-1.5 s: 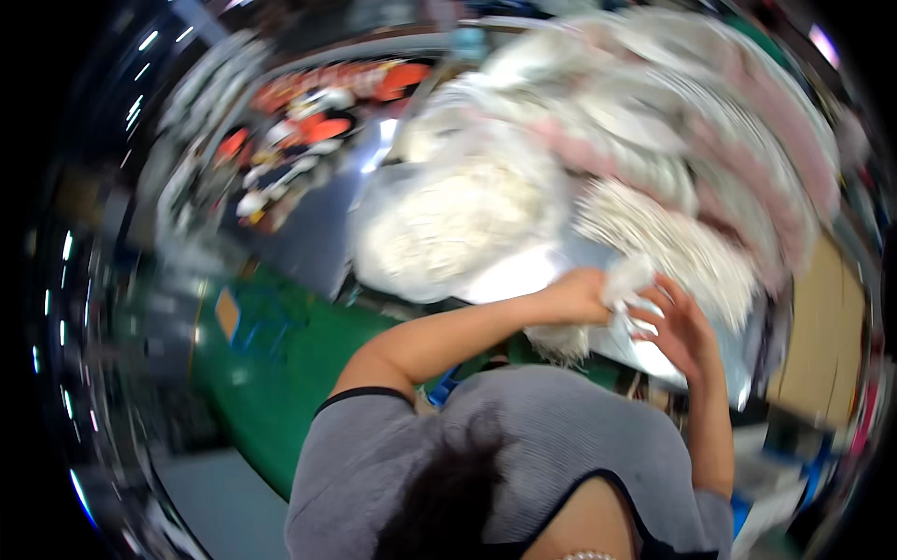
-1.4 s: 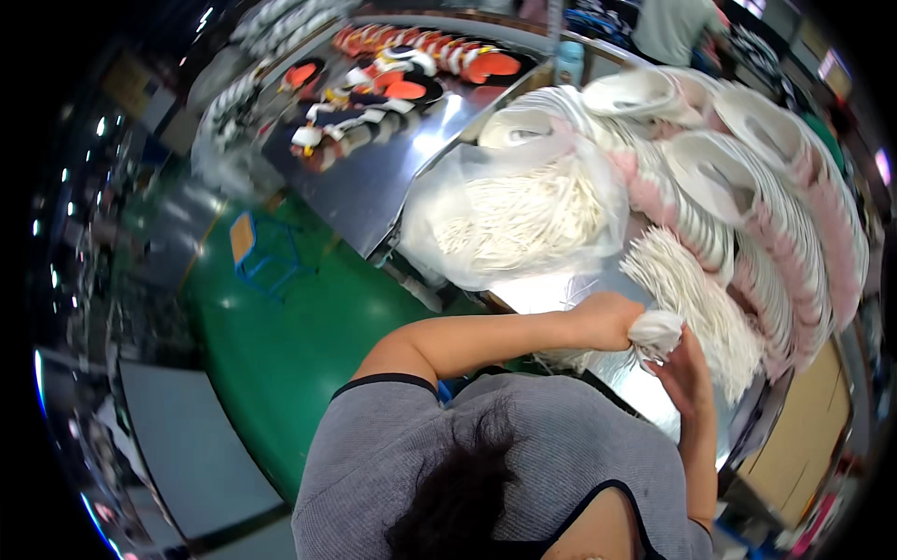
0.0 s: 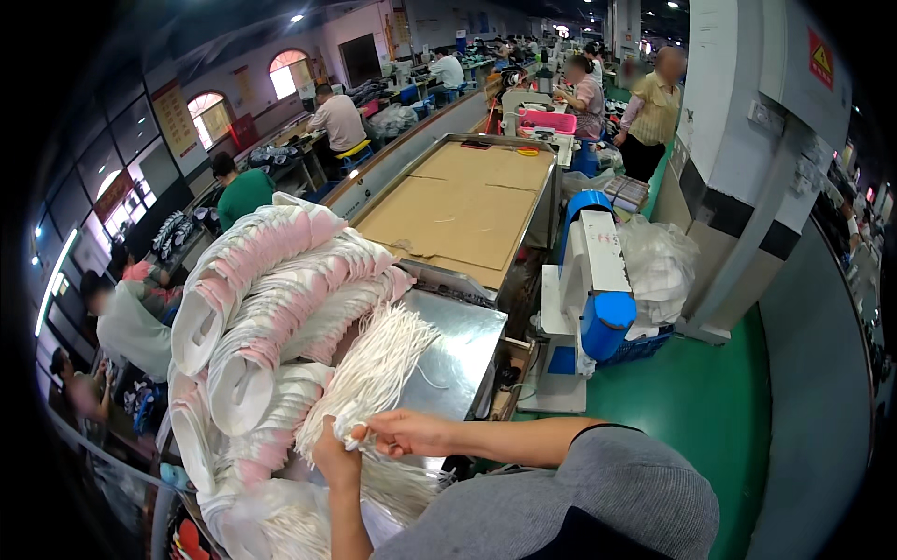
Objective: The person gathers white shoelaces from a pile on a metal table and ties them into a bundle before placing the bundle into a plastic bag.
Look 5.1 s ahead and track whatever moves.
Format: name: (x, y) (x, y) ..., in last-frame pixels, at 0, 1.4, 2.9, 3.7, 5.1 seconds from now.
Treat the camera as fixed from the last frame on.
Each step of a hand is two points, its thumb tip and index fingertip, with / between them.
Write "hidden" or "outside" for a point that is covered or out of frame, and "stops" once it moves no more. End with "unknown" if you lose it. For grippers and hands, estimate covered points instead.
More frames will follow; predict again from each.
bundle of white shoelaces: (357, 448) (361, 471) (344, 481) (344, 481) (351, 481)
left hand: (352, 435)/(342, 430) (345, 458)/(334, 449) (345, 466)/(330, 466) (339, 475)/(323, 470) (351, 467)/(334, 469)
right hand: (372, 420)/(360, 437) (359, 466)/(360, 478) (335, 459)/(338, 456) (335, 466)/(326, 456) (322, 446)/(315, 441)

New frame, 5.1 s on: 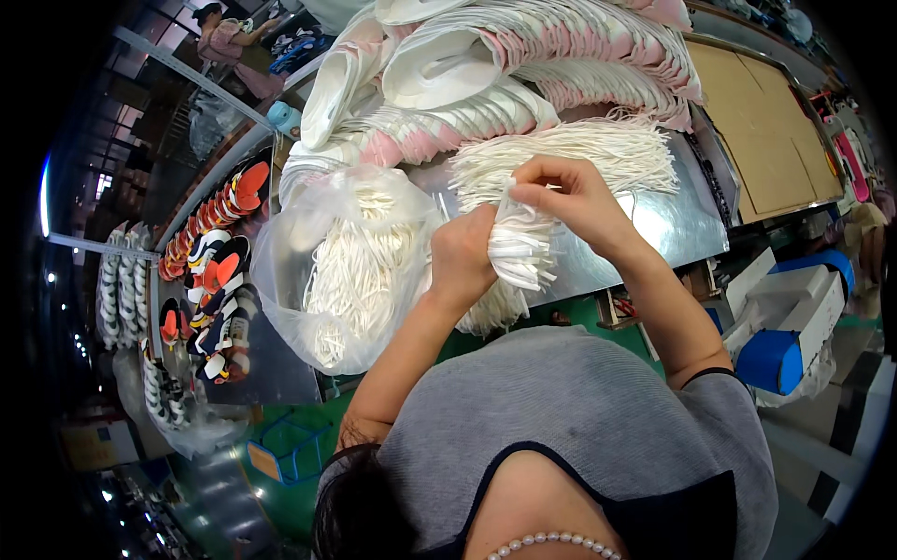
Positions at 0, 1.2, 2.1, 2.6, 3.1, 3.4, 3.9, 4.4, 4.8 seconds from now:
bundle of white shoelaces: (510, 255) (497, 253) (480, 245) (483, 245) (478, 243) (481, 252) (482, 273) (505, 245) (495, 245)
left hand: (519, 237)/(500, 223) (505, 241)/(500, 225) (476, 211)/(466, 197) (491, 224)/(482, 203) (489, 221)/(482, 200) (477, 224)/(476, 204) (478, 217)/(482, 211) (513, 211)/(504, 190) (502, 218)/(490, 199)
right hand: (523, 196)/(518, 183) (491, 221)/(488, 218) (501, 252)/(498, 248) (485, 216)/(484, 204) (484, 261)/(490, 261) (489, 239)/(488, 227) (463, 224)/(464, 224) (534, 203)/(529, 196) (501, 226)/(500, 218)

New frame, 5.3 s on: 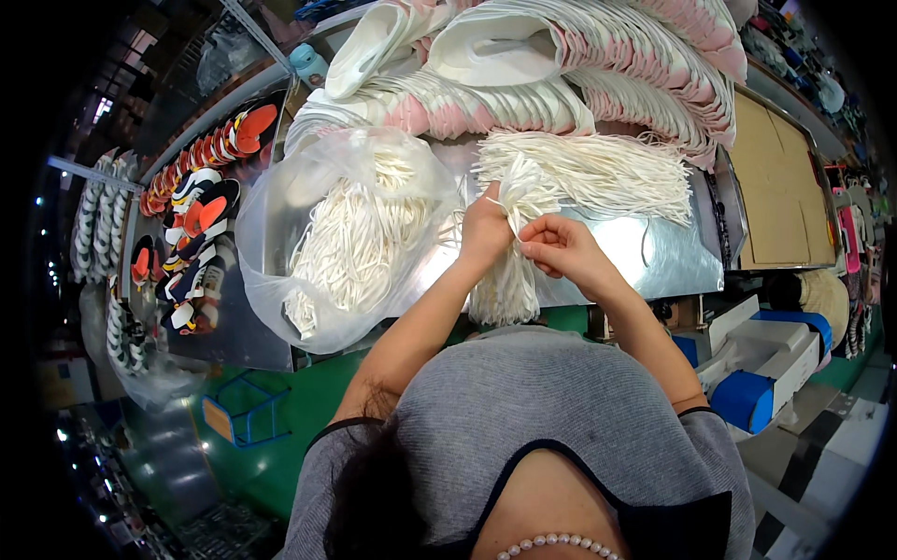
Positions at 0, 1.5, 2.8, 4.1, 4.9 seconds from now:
right hand: (523, 249)/(521, 241) (532, 210)/(523, 203) (562, 201)/(562, 188) (536, 199)/(534, 192) (532, 211)/(527, 213)

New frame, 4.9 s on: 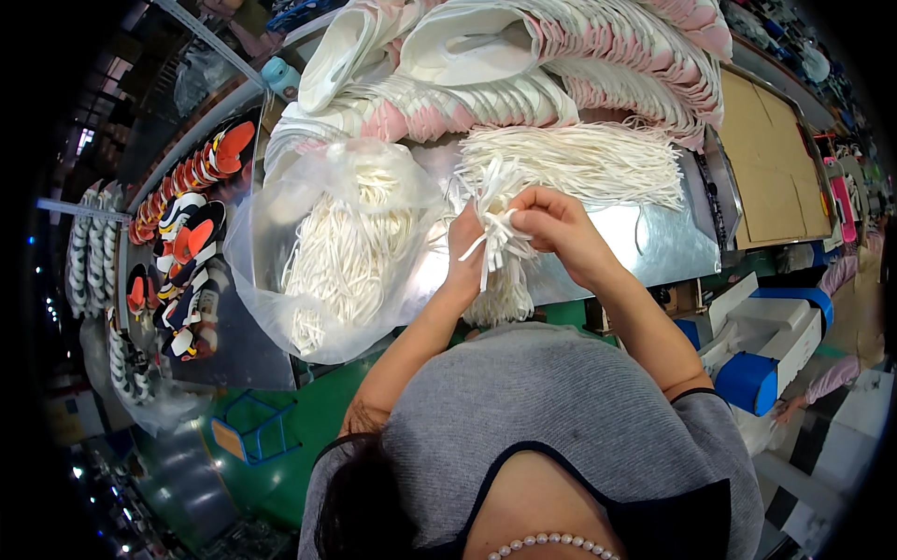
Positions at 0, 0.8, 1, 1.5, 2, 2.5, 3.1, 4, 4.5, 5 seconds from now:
left hand: (510, 222)/(505, 207) (501, 211)/(494, 196) (489, 205)/(481, 192) (488, 210)/(489, 203) (479, 223)/(487, 214) (483, 229)/(483, 216) (489, 221)/(501, 215) (494, 219)/(503, 214) (498, 218)/(512, 220) (484, 202)/(499, 200)
right hand: (517, 216)/(512, 218) (520, 251)/(519, 251) (520, 251)/(522, 246) (526, 230)/(521, 230) (551, 215)/(542, 205) (535, 203)/(528, 203) (526, 209)/(524, 204) (530, 217)/(525, 216) (527, 207)/(519, 202) (540, 201)/(527, 194)

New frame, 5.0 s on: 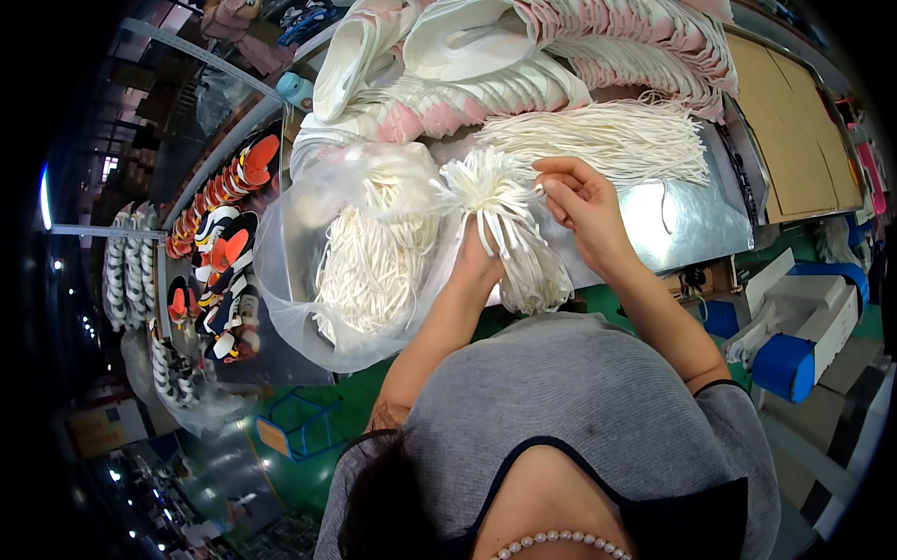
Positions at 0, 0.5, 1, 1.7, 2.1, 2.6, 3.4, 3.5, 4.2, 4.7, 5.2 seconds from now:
bundle of white shoelaces: (505, 227) (500, 222) (489, 225) (507, 227) (507, 223) (507, 227) (508, 232) (502, 229) (512, 246) stops
left hand: (497, 191)/(513, 187) (505, 196)/(514, 197) (490, 204)/(502, 205) (498, 216)/(510, 193) (506, 212)/(510, 190) (516, 220)/(513, 198) (524, 224)/(530, 209) (521, 223)/(527, 209) (537, 235)/(533, 212) (523, 229)/(525, 216) (521, 231)/(523, 222)
right hand: (547, 184)/(534, 178) (537, 187)/(536, 165) (585, 151)/(587, 179) (573, 164)/(572, 179) (557, 219)/(555, 219) (557, 224)/(556, 215) (535, 173)/(530, 176) (533, 175)/(533, 178) (518, 175)/(509, 163) (515, 202)/(500, 196) (518, 213)/(514, 212)

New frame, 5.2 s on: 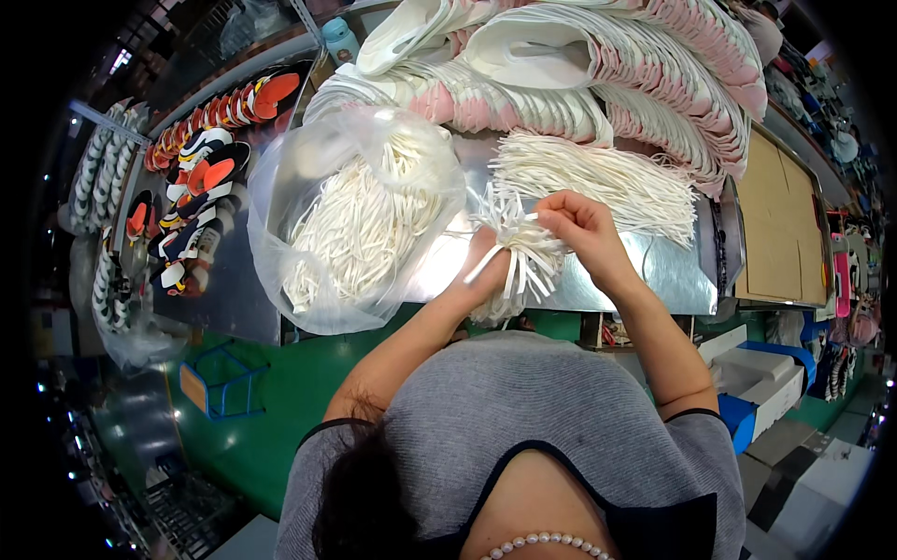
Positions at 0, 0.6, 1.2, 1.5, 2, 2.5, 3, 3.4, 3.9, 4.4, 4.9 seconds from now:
bundle of white shoelaces: (516, 252) (523, 267) (518, 263) (505, 256) (497, 252) (483, 253) (482, 247) (491, 243) (500, 248) (492, 245) (506, 215)
left hand: (530, 238)/(531, 231) (532, 256)/(532, 247) (522, 249)/(534, 240) (524, 242)/(527, 227) (506, 241)/(515, 226) (497, 236)/(507, 226) (493, 242)/(502, 243) (497, 233)/(507, 220) (510, 235)/(524, 225) (505, 222)/(514, 233) (493, 189)/(512, 196)
right hand: (542, 218)/(537, 217) (544, 238)/(538, 229) (572, 222)/(558, 217) (542, 221)/(541, 205) (535, 208)/(535, 200) (515, 222)/(508, 209) (553, 196)/(547, 181) (531, 209)/(522, 206) (552, 194)/(538, 190) (537, 210)/(535, 192) (571, 205)/(498, 209)

